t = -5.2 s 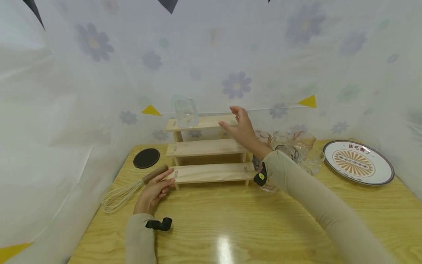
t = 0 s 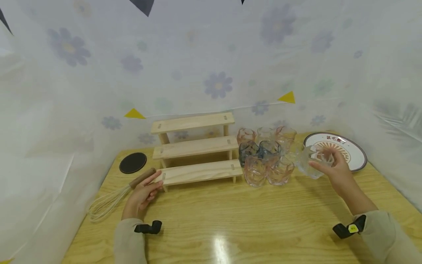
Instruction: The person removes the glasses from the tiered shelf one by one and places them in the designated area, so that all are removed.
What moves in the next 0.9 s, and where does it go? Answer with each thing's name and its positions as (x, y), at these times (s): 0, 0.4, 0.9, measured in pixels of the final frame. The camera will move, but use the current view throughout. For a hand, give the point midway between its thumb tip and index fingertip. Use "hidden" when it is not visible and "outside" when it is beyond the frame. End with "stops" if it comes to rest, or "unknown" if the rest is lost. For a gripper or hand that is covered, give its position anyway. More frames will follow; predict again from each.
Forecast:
clear textured glass cup: (313, 162) (309, 168) (306, 171)
right hand: (316, 156) (312, 162) (308, 164)

